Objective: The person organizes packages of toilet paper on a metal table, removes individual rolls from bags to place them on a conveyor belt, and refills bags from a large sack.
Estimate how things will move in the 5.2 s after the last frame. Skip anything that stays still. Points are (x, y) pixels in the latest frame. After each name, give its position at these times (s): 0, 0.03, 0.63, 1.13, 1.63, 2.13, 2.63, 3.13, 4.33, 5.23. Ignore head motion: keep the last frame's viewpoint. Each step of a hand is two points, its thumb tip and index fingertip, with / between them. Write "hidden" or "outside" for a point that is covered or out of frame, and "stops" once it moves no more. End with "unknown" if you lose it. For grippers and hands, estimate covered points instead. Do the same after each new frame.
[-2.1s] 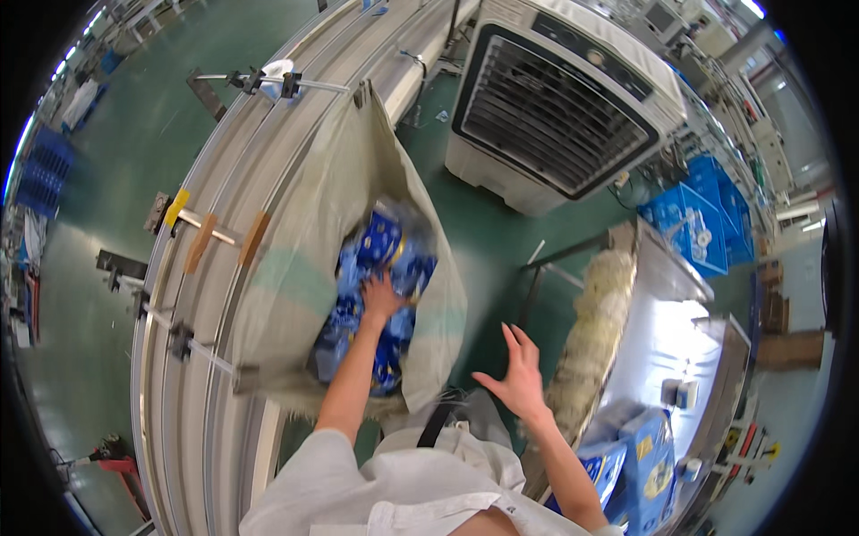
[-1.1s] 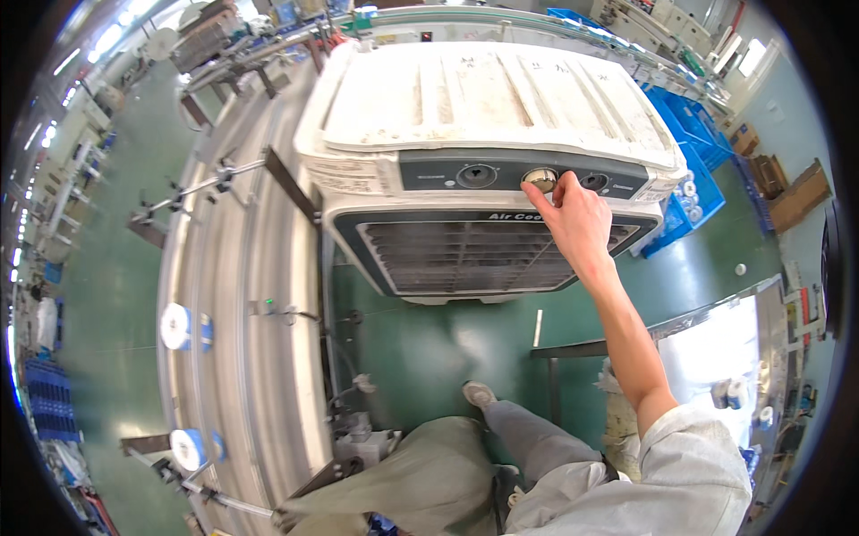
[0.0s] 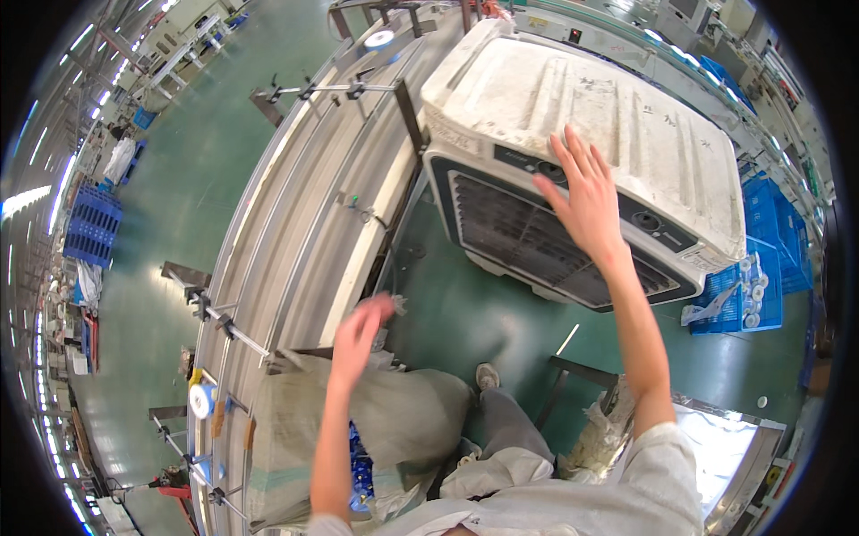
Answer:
white air cooler: (580, 181) (580, 181) (570, 187) (540, 214) (551, 223) (553, 195) (558, 264) stops
left hand: (377, 317)/(381, 304) (391, 280)/(394, 265) (413, 185)/(409, 182) (359, 214)/(358, 204) (386, 237)/(334, 170) (291, 171)/(268, 158) (470, 510)/(454, 507) outside outside (580, 528)/(574, 517)
right hand: (542, 177)/(561, 138) (552, 188)/(569, 145) (712, 277)/(704, 267) (675, 334)/(666, 321) (729, 327)/(732, 294) (709, 306)/(722, 288) outside outside outside outside

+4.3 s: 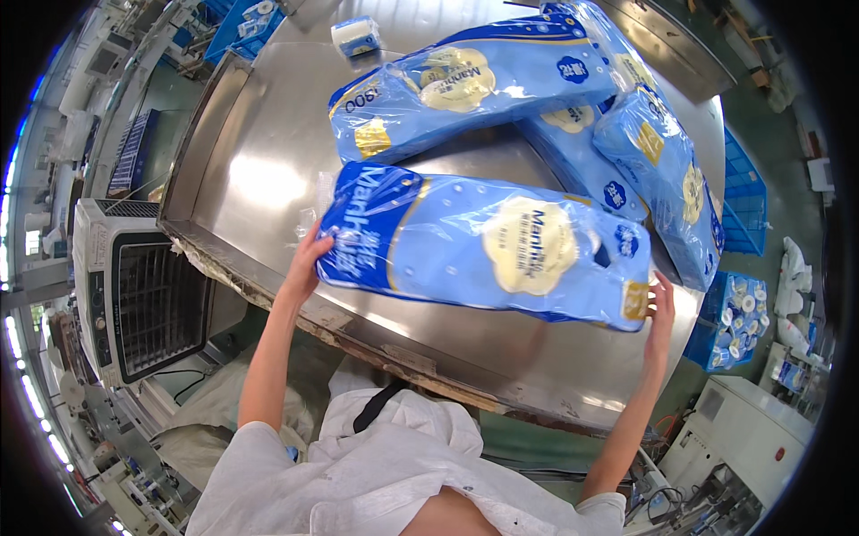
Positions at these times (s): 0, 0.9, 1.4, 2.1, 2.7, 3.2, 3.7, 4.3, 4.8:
blue Manhua toilet paper package: (483, 248) (422, 292) (439, 311) (439, 311) (439, 311) (422, 298) (391, 278) (418, 278) (436, 272)
left hand: (333, 237)/(342, 219) (282, 240)/(298, 240) (290, 183)/(274, 171) (298, 182)/(278, 170) (303, 172)/(282, 159) (293, 233)/(288, 202) (392, 300)/(421, 269) (427, 201)/(404, 196) (448, 240)/(443, 234)
right hand: (663, 286)/(657, 275) (553, 334)/(556, 331) (378, 88)/(374, 56) (187, 13)/outside (325, 252)/(319, 231) (295, 293)/(294, 268) (487, 383)/(496, 368) (343, 427)/(351, 423) (350, 286)/(372, 277)

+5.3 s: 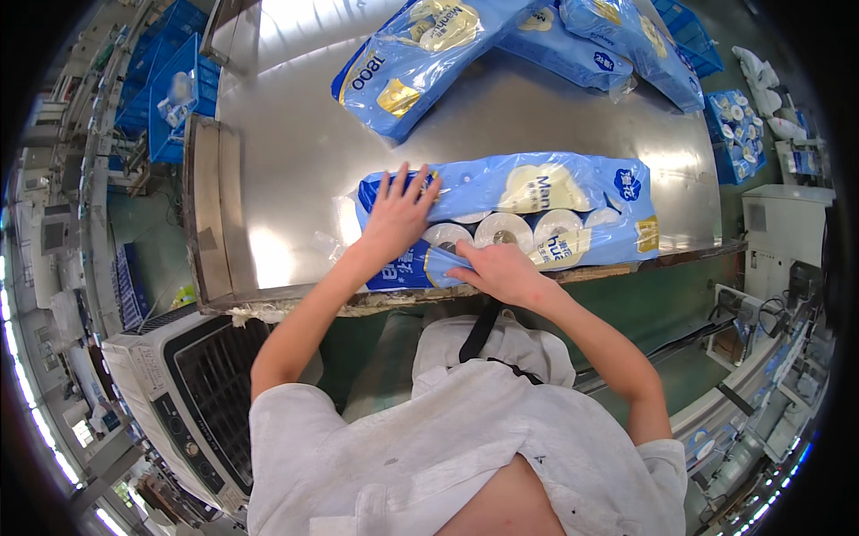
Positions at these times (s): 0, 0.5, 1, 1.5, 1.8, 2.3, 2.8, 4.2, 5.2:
blue Manhua toilet paper package: (507, 218) (505, 226) (510, 225) (509, 210) (495, 211) (495, 161) (570, 164) hidden hidden
pair of wrapped toilet rolls: hidden (476, 221) (478, 224) (479, 200) (471, 194) (623, 326) (685, 420) hidden hidden
left hand: (422, 214)/(436, 178) (408, 153)/(414, 141) (453, 299)/(452, 288) (439, 256)/(436, 242) (421, 250)/(415, 219) (418, 208)/(403, 182) (628, 221)/(637, 193) (728, 356)/(736, 353) (725, 174)/(722, 175)
right hand: (455, 272)/(468, 263) (465, 280)/(472, 273) (498, 241)/(476, 236) (502, 234)/(475, 219) (483, 231)/(455, 208) (602, 353)/(625, 331) (670, 433)/(683, 432) (623, 512)/(611, 519) (818, 217)/(818, 218)

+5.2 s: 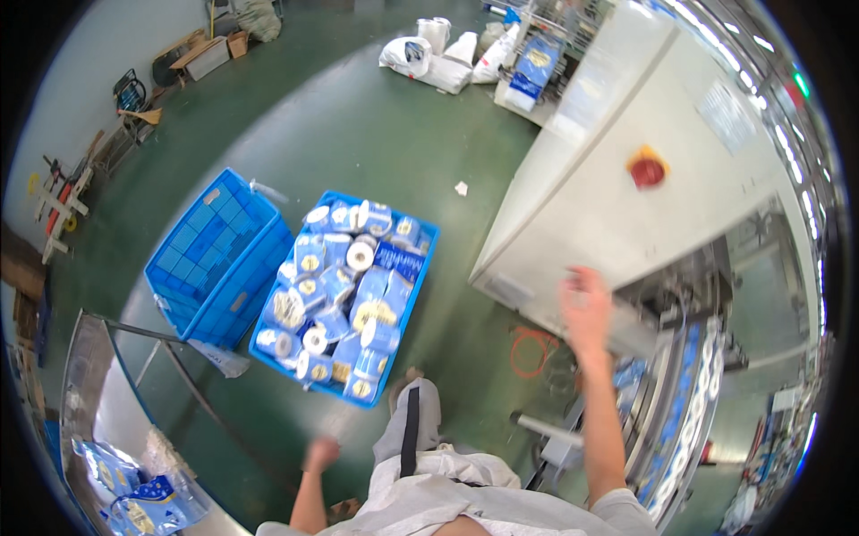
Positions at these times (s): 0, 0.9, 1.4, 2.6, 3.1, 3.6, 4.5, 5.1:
left hand: (334, 439)/(336, 440) (386, 107)/(384, 109) (396, 90)/(393, 95) (410, 87)/(407, 90) (433, 61)/(430, 66) (457, 70)/(454, 74) (431, 105)/(428, 107) (494, 151)/(495, 156)
right hand: (565, 285)/(571, 273) (504, 234)/(505, 239) (488, 141)/(486, 145) (545, 33)/(546, 36) (502, 69)/(503, 74) (507, 122)/(504, 124) (424, 161)/(421, 162) (439, 220)/(434, 226)

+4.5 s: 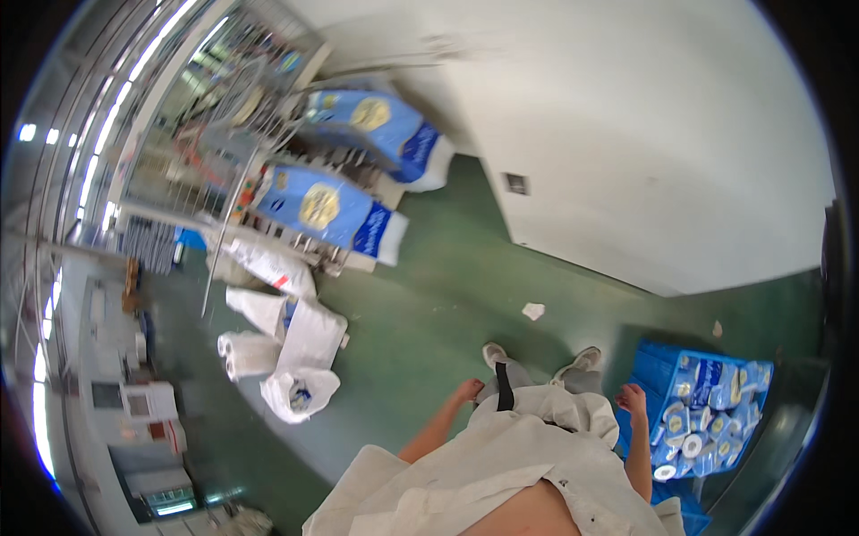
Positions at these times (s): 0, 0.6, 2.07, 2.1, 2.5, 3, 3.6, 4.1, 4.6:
left hand: (486, 385)/(485, 387) (605, 295)/(601, 291) (826, 281)/(823, 282) (826, 283)/(822, 283) unknown
right hand: (622, 388)/(620, 391) (699, 356)/(696, 358) unknown

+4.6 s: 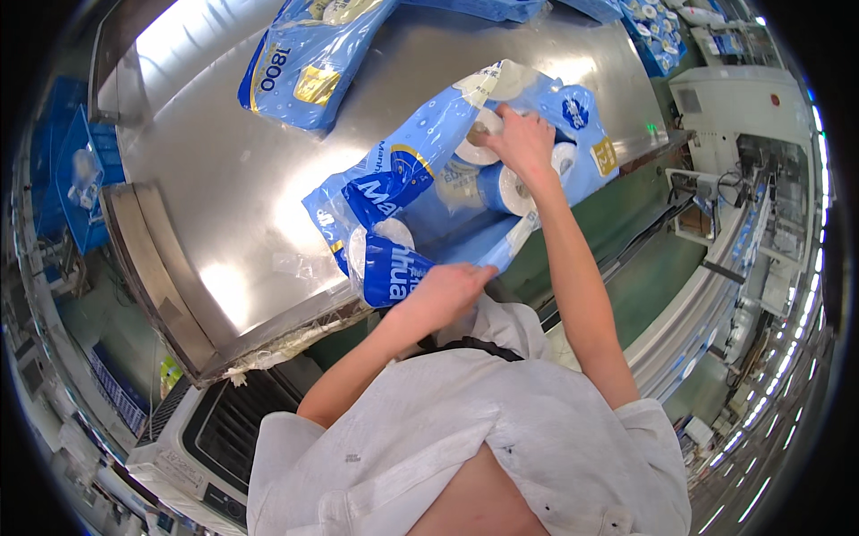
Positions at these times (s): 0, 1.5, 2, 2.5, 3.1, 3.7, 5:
blue Manhua toilet paper package: (454, 188) hidden hidden (520, 134) (474, 184) (478, 187) (460, 184)
pair of wrapped toilet rolls: (494, 161) (650, 366) (653, 351) hidden hidden hidden hidden
single wrapped toilet roll: (376, 248) (676, 305) (671, 321) hidden hidden hidden hidden
pair of wrapped toilet rolls: hidden hidden hidden hidden (517, 186) (517, 176) (652, 274)
left hand: (476, 291)/(491, 275) (681, 290)/(682, 285) (671, 319)/(679, 317) (564, 149)/(560, 110) (550, 252)/(550, 245) (471, 193)/(464, 192) (484, 167)/(470, 150)
right hand: (478, 139)/(501, 114) (646, 368)/(644, 380) (658, 344)/(655, 352) (639, 200)/(639, 185) (541, 164)/(530, 142) (519, 193)/(522, 152) (670, 299)/(682, 284)

